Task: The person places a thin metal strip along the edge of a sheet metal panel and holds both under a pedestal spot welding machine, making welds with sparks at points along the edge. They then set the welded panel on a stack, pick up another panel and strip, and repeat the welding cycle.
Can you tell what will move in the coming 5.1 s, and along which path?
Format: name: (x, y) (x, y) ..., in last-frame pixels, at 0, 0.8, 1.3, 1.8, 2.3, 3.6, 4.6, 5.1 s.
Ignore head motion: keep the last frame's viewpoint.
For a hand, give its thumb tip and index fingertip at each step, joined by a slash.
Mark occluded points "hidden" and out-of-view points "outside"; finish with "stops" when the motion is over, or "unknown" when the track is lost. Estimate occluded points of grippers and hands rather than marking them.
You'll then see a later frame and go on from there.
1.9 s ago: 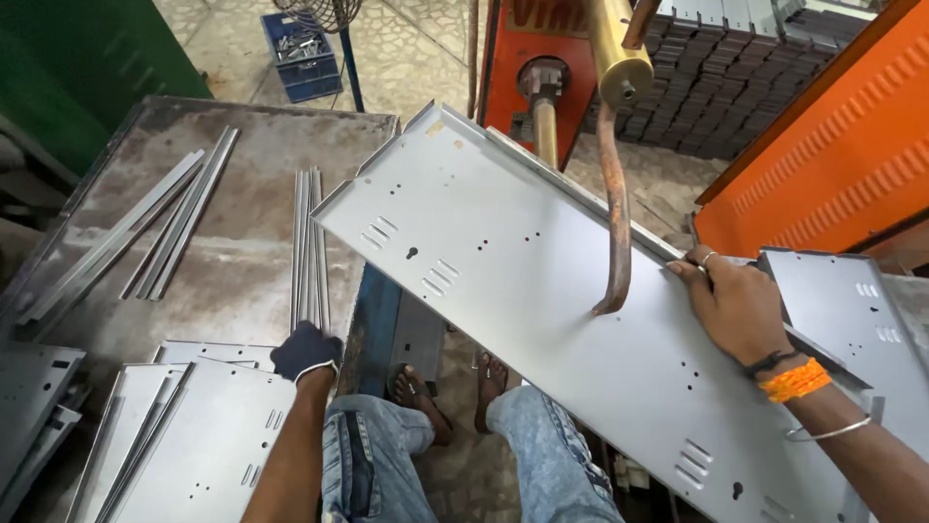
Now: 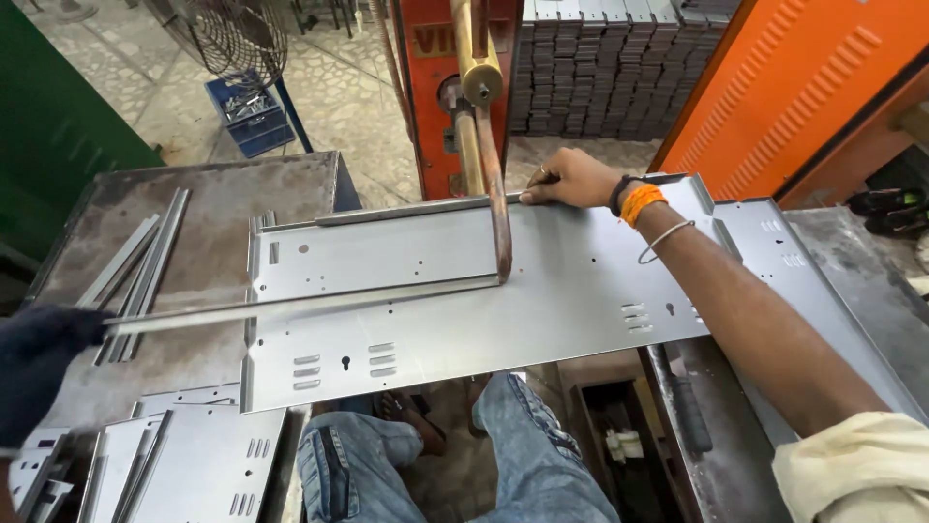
grey sheet metal panel with vents: (486, 291) (496, 299) (495, 291) (497, 293) (494, 289) (501, 304) (577, 367) (620, 363)
long steel spacer bar: (501, 200) (514, 200) (506, 208) (504, 210) (489, 209) (507, 219) (584, 268) (625, 269)
thin metal channel strip: (305, 302) (478, 210) (491, 204) (497, 205) (485, 205) (500, 216) (574, 263) (618, 263)
left hand: (90, 321)/(103, 315) (360, 245)/(351, 229) (344, 229)/(332, 225) (339, 236)/(340, 232) (308, 243)/(309, 236) (329, 258)/(335, 243) (405, 286)/(404, 279) (453, 290)/(448, 278)
right hand: (525, 199)/(530, 193) (528, 197)/(529, 195) (531, 208)/(533, 192) (529, 206)/(532, 197) (527, 206)/(532, 198) (540, 213)/(555, 215) (614, 261)/(631, 255) (646, 277)/(669, 271)

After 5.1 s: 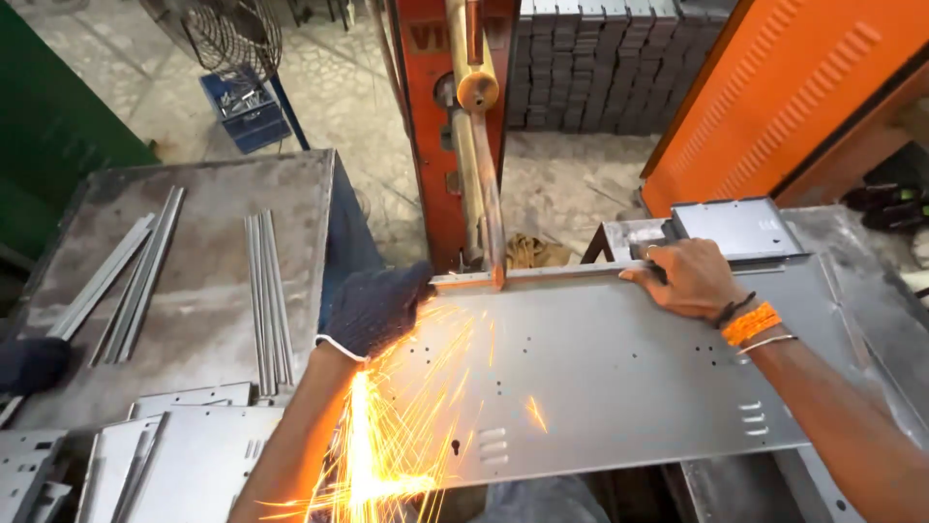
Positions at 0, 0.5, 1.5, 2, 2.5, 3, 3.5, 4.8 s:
grey sheet metal panel with vents: (595, 370) (662, 352) (426, 385) (409, 390) (411, 399) (309, 423) (316, 411) (421, 500)
long steel spacer bar: (602, 275) (653, 259) (436, 278) (452, 282) (466, 283) (395, 294) (387, 295) (481, 402)
thin metal channel strip: (595, 269) (650, 253) (429, 275) (379, 292) (386, 296) (300, 311) (302, 304) (414, 409)
left hand: (427, 294)/(423, 281) (466, 248)/(466, 217) (262, 309)/(245, 314) (448, 289)/(439, 282) (453, 291)/(453, 281) (374, 304)/(367, 300) (369, 314)/(363, 303) (470, 424)/(468, 389)
right hand: (624, 283)/(648, 276) (675, 261)/(703, 252) (561, 262)/(570, 254) (530, 271)/(545, 273) (540, 270)/(548, 271) (528, 275)/(523, 264) (536, 279)/(522, 259) (513, 416)/(526, 373)

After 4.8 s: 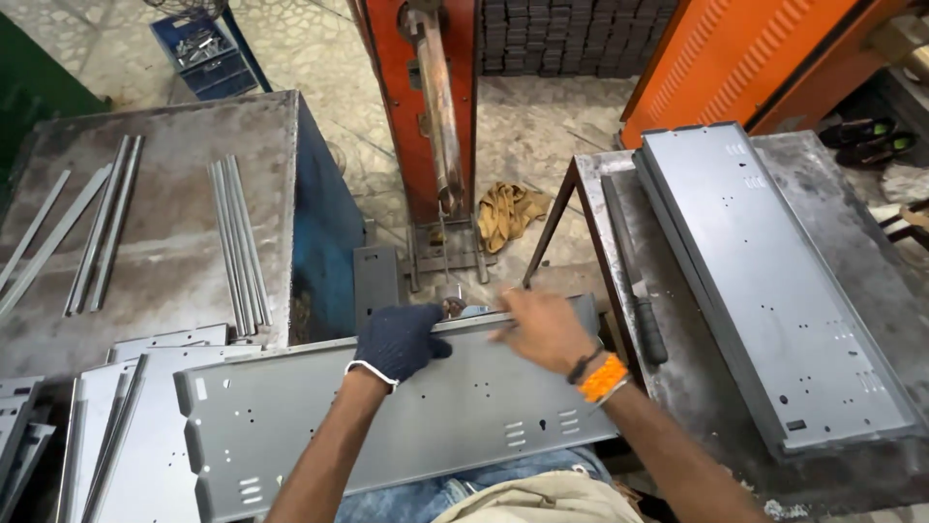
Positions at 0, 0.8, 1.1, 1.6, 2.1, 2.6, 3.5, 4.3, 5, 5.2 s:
grey sheet metal panel with vents: (399, 414) (287, 436) (133, 522) (148, 409) stops
grey sheet metal panel with vents: (762, 276) (762, 276) (762, 276) (762, 276) (762, 276) (762, 276) (608, 239) (539, 216) (428, 220) (442, 211)
long steel spacer bar: (457, 325) (507, 304) (384, 356) (429, 360) (679, 266) (725, 279) (682, 204) (631, 199) (632, 172) (620, 173)
thin metal channel strip: (392, 336) (240, 386) hidden hidden hidden hidden hidden hidden hidden hidden
left hand: (448, 347)/(445, 316) (282, 343)/(290, 341) (105, 436)/(108, 433) (315, 341)/(328, 341) (603, 331)/(617, 332) (635, 308)/(644, 306) (545, 278)/(540, 252) (474, 272)/(477, 251) (328, 224)/(293, 186) (330, 217)/(293, 134)
right hand: (488, 337)/(501, 296) (578, 339)/(583, 337) (434, 368)/(439, 368) (467, 376)/(479, 374) (687, 299)/(703, 302) (722, 284)/(733, 281) (679, 250)/(664, 239) (612, 231)/(612, 209) (660, 201)/(662, 192) (620, 177)/(629, 166)

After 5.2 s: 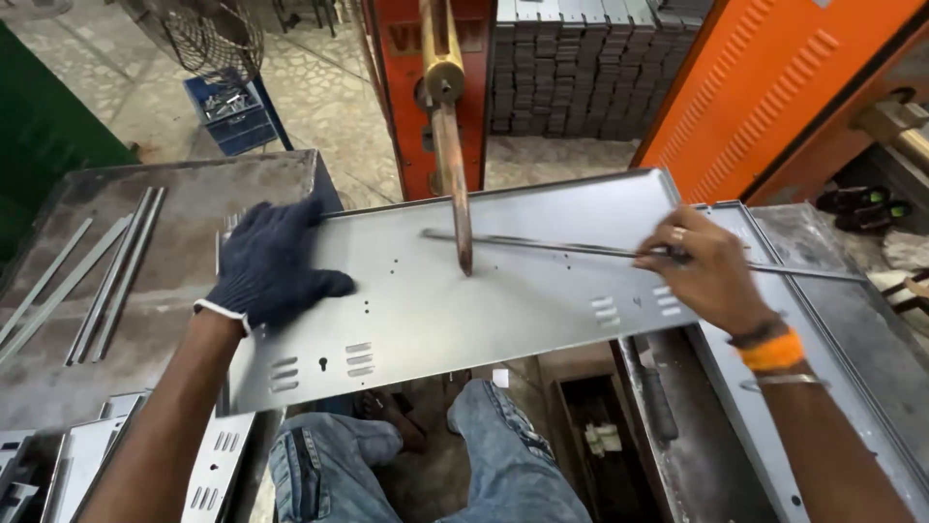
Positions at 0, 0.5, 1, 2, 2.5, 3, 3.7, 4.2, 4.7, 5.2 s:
grey sheet metal panel with vents: (464, 291) (478, 296) (500, 294) (494, 287) (491, 296) (476, 295) stops
long steel spacer bar: (631, 254) (486, 205) (517, 206) (516, 217) (515, 218) (478, 200) (489, 205) (475, 208) (466, 209) (465, 211)
thin metal channel strip: hidden hidden hidden (251, 298) (222, 257) (297, 242) (453, 209) stops
left hand: (353, 284)/(324, 205) (334, 237)/(329, 213) (215, 185)/(218, 173) (270, 368)/(272, 371) (214, 353)/(219, 345) unknown
right hand: (631, 258)/(640, 248) (508, 208)/(523, 197) (538, 213)/(539, 211) (528, 225)/(538, 222) (527, 221)/(536, 220) (500, 195)/(508, 194) (501, 204)/(506, 199) (505, 204)/(506, 198) (489, 208)/(497, 198) (484, 209)/(495, 197)

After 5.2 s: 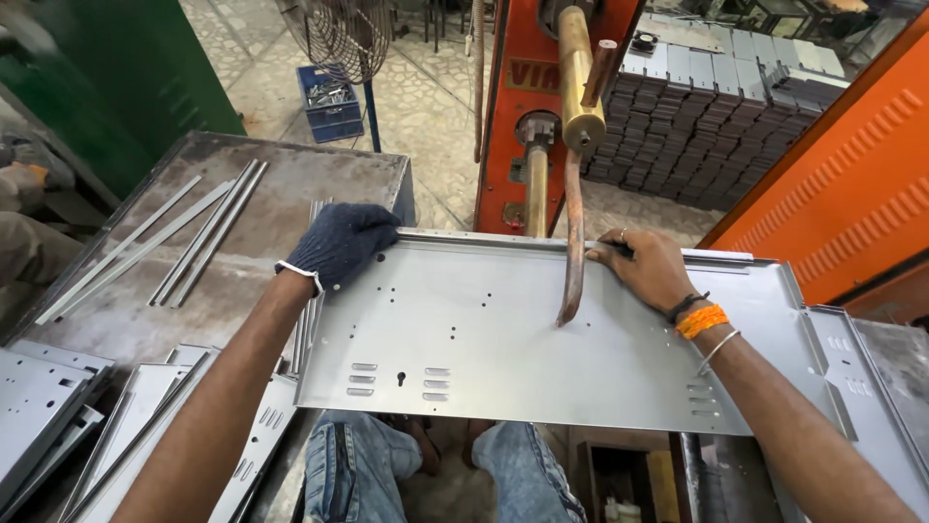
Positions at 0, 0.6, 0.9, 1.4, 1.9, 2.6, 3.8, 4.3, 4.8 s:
grey sheet metal panel with vents: (552, 331) (555, 335) (550, 341) (555, 350) (581, 415) (651, 434) (720, 429) (494, 405) (463, 401)
long steel spacer bar: (573, 251) (575, 249) (581, 254) (583, 260) (607, 315) (670, 332) (742, 321) (531, 303) (532, 304)
thin metal channel strip: (566, 245) (569, 243) (574, 250) (579, 255) (600, 308) (665, 325) (735, 314) (525, 298) (452, 296)
left hand: (392, 234)/(392, 225) (404, 239)/(404, 224) (390, 241)/(398, 232) (394, 249)/(401, 237) (414, 296)/(415, 282) (488, 307)/(480, 302) (554, 282)/(557, 248) (368, 300)/(355, 283) (521, 313)/(516, 289)
right hand: (591, 253)/(601, 243) (595, 251)/(601, 242) (600, 254)/(607, 247) (621, 262)/(629, 267) (643, 324)/(662, 333) (691, 338)/(714, 326) (736, 329)/(784, 340) (636, 312)/(655, 306) (588, 311)/(607, 317)

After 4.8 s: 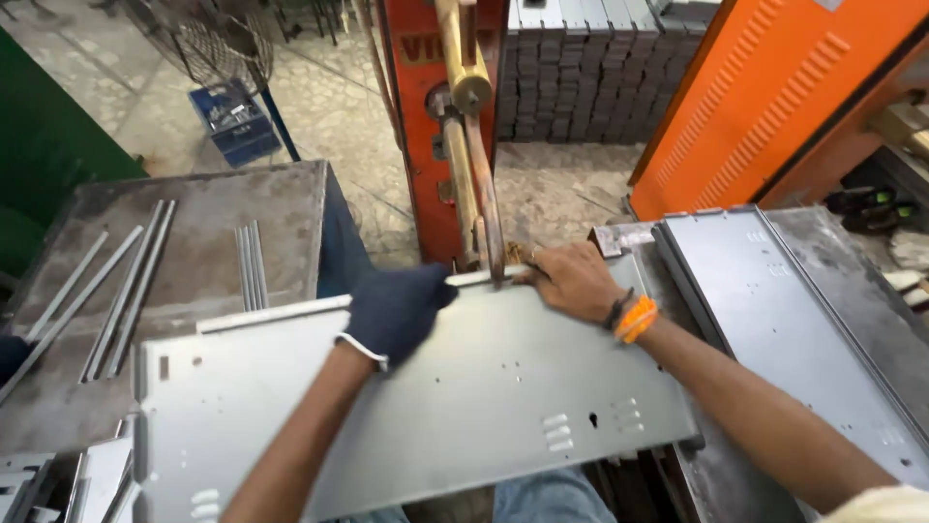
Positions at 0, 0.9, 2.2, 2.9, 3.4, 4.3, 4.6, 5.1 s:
grey sheet metal panel with vents: (421, 395) (345, 415) (433, 481) (423, 493) (374, 511) outside outside hidden
long steel spacer bar: (464, 283) (412, 296) (498, 385) (478, 403) (609, 427) (413, 457) (507, 424) (769, 395)
thin metal channel strip: (385, 296) (332, 309) (425, 402) (427, 412) (350, 433) hidden hidden hidden
left hand: (452, 295)/(443, 273) (393, 308)/(380, 306) (465, 404)/(454, 399) (464, 422)/(454, 400) (396, 409)/(386, 411) (237, 481)/(218, 463) (438, 397)/(460, 403) (625, 391)/(633, 391)
right hand: (521, 275)/(541, 275) (540, 278)/(534, 262) (549, 410)/(544, 371) (504, 409)/(512, 384) (685, 482)/(691, 486) (450, 472)/(460, 463) (524, 445)/(540, 434) (735, 367)/(747, 366)

